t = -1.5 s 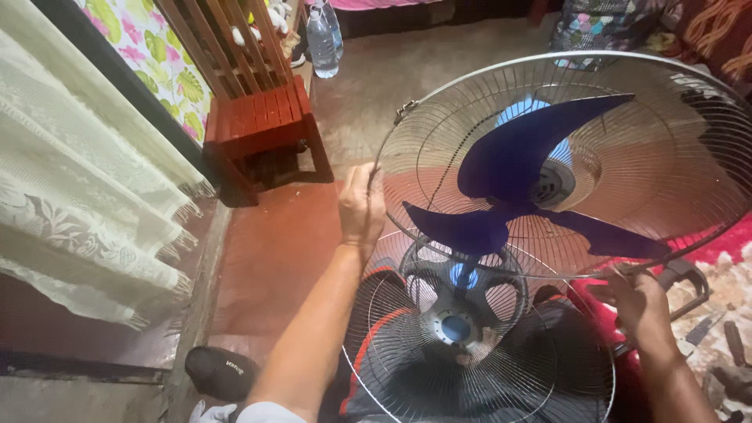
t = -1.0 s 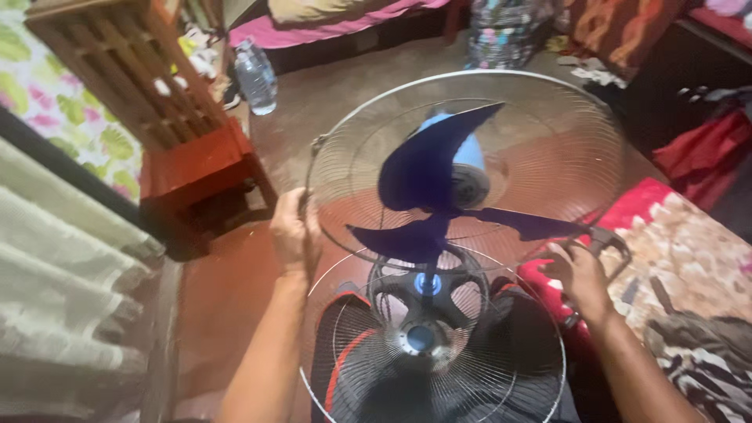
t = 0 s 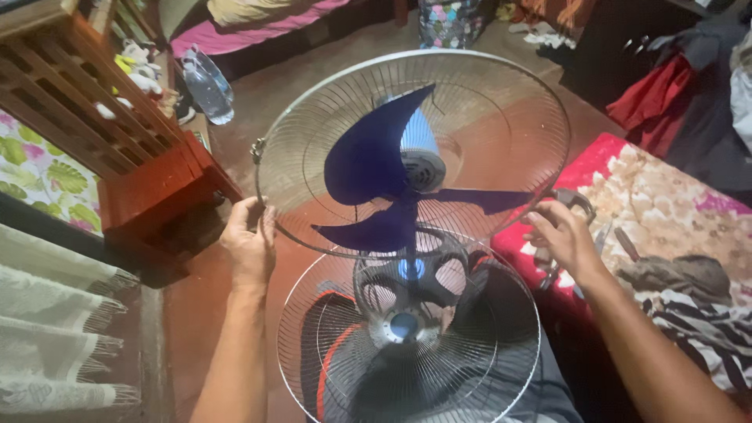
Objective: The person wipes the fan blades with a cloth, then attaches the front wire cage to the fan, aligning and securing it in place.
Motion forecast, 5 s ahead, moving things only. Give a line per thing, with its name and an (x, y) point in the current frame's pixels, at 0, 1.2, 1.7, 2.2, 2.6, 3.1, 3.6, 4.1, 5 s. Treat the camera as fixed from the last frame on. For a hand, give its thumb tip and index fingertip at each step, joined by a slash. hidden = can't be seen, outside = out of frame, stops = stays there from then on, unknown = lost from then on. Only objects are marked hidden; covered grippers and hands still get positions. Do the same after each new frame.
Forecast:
round wire front fan cage with blue center cap: (407, 329) (406, 341) (427, 350) (445, 273) (439, 225) (442, 224) (459, 305) (438, 286) (436, 248)
left hand: (273, 206)/(265, 200) (289, 352)/(281, 335) (278, 376)/(266, 358) (272, 324)/(270, 289) (269, 279)/(256, 237) (250, 284)/(244, 249) (285, 348)/(273, 303) (287, 326)/(275, 281) (286, 302)/(274, 264)
right hand: (533, 216)/(532, 212) (521, 302)/(518, 290) (543, 286)/(537, 288) (574, 272)/(558, 261) (586, 250)/(563, 244) (592, 247)/(573, 241) (611, 249)/(594, 249) (598, 240)/(586, 238) (581, 221)/(574, 221)

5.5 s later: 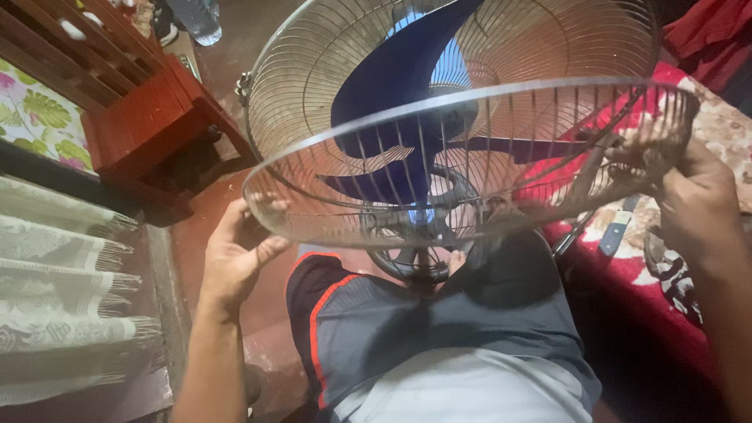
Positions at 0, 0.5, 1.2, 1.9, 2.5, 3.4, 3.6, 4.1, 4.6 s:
round wire front fan cage with blue center cap: (464, 170) (450, 119) (450, 105) (454, 104) (449, 102) (464, 139) (486, 157) (485, 164) (475, 202)
left hand: (288, 241)/(269, 196) (287, 194)/(264, 156) (291, 183)/(268, 145) (289, 181)/(266, 144) (284, 183)/(263, 149) (281, 147)/(248, 96) (270, 142)/(232, 108) (344, 181)/(318, 169) (300, 195)/(306, 216)
right hand: (649, 149)/(634, 148) (634, 106)/(622, 100) (631, 100)/(621, 94) (638, 106)/(630, 91) (672, 62)/(659, 69) (669, 16)/(645, 38) (637, 34)/(635, 68) (632, 59)/(627, 81) (661, 124)/(647, 140)

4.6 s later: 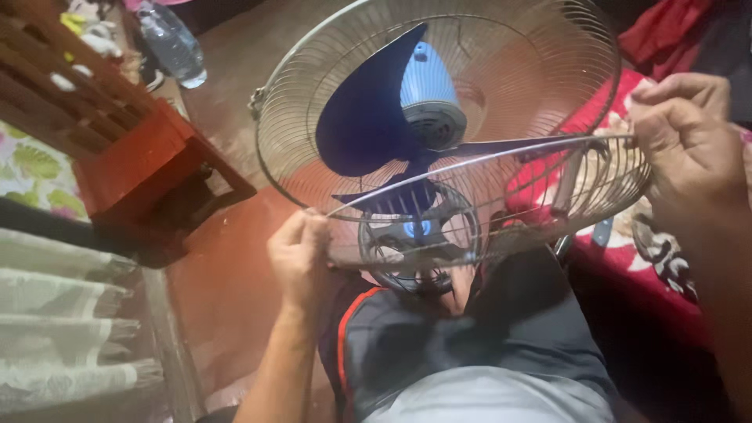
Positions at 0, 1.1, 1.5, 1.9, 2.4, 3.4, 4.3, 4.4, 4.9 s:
round wire front fan cage with blue center cap: (484, 206) (470, 213) (462, 220) (467, 224) (462, 226) (467, 229) (461, 183) (456, 173) (454, 150)
left hand: (319, 219)/(325, 239) (333, 198)/(331, 226) (344, 194)/(332, 212) (360, 187)/(347, 210) (358, 186)/(346, 208) (376, 171)/(361, 187) (372, 112)/(362, 139) (378, 95)/(362, 137) (386, 54)/(357, 108)
right hand: (638, 117)/(629, 133) (527, 196)/(508, 192) (527, 198)/(506, 193) (525, 195)/(500, 193) (527, 202)/(505, 198) (527, 206)/(508, 201) (524, 209)/(509, 201) (523, 209)/(508, 200) (506, 190)/(493, 180)

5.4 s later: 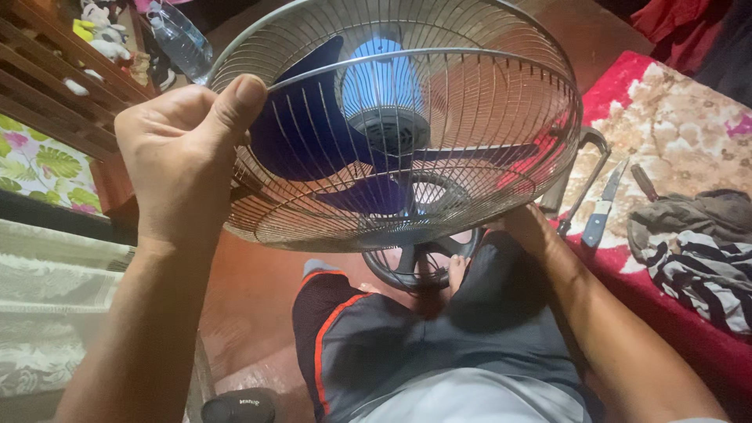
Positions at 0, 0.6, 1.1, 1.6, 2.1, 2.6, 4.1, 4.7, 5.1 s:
round wire front fan cage with blue center cap: (399, 153) (397, 149) (396, 146) (387, 159) (389, 176) (414, 293) (412, 295) (401, 292) (406, 296)
knife with blue-gray handle: (603, 208) (603, 208) (603, 208) (603, 208) (603, 208) (603, 208) (601, 194) (619, 219) (517, 128)
left hand: (249, 88)/(248, 132) (250, 83)/(248, 126) (239, 82)/(240, 127) (223, 105)/(229, 149) (198, 152)/(217, 191) (276, 299)/(283, 306) (330, 266)/(330, 280) (331, 256)/(333, 260) (335, 223)/(322, 169)
right hand: (480, 194)/(470, 183) (483, 200)/(474, 189) (492, 214)/(484, 202) (502, 202)/(488, 200) (543, 201)/(529, 182) (546, 238)/(536, 212) (595, 207)/(614, 187) (630, 190)/(630, 191) (517, 146)/(523, 103)

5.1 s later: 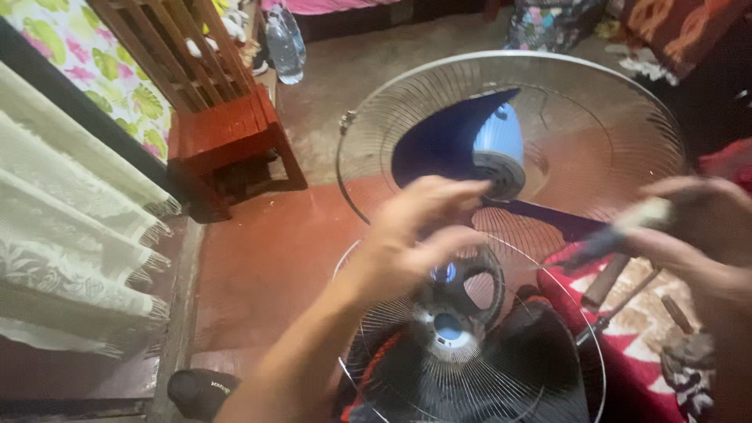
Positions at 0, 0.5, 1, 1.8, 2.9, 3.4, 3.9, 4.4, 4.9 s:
knife with blue-gray handle: (640, 220) (331, 87) (362, 84) (597, 17) (446, 45) (446, 47) stops
rear fan cage with metal rim ring: (508, 159) (508, 159) (508, 166) (514, 176) (504, 169) stops
left hand: (473, 243)/(480, 193) (341, 132)/(335, 113) (359, 122)/(363, 108) (535, 61)/(538, 31) (408, 67)/(408, 41) (408, 71)/(407, 44) stops
right hand: (646, 236)/(661, 201) (586, 51)/(597, 39) (632, 91)/(619, 72) (577, 85)/(576, 56) (554, 71)/(549, 53) (554, 68)/(548, 49) stops

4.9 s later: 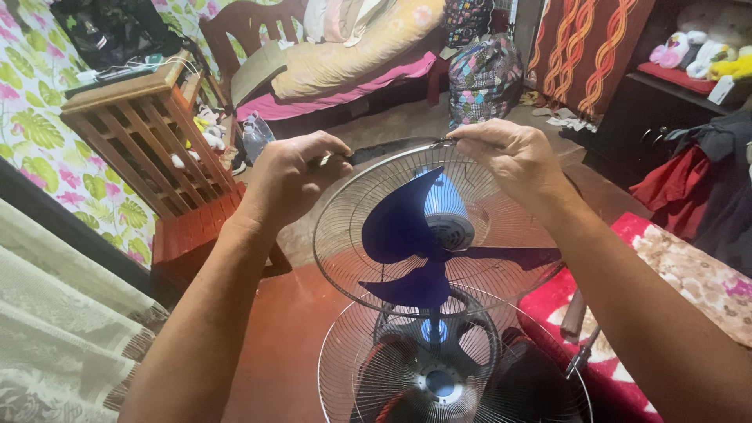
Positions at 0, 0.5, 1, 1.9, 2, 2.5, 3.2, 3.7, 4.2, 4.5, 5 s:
knife with blue-gray handle: (370, 153) (371, 153) (372, 154) (368, 149) (369, 144) (373, 131) (371, 144) (370, 151) (416, 113) (563, 199) (656, 348)
left hand: (351, 169)/(350, 152) (352, 169)/(348, 152) (353, 172)/(349, 155) (338, 160)/(330, 145) (342, 149)/(336, 137) (342, 136)/(339, 124) (344, 162)/(337, 136) (344, 158)/(337, 153) (356, 168)/(379, 138) (518, 243)/(517, 222) (464, 355)/(471, 339)
right hand: (459, 150)/(452, 138) (458, 151)/(452, 139) (458, 150)/(452, 139) (459, 149)/(451, 140) (460, 148)/(451, 139) (462, 148)/(453, 140) (460, 148)/(451, 139) (462, 150)/(453, 141) (476, 151)/(479, 115) (554, 211)/(535, 207) (653, 333)/(660, 343)

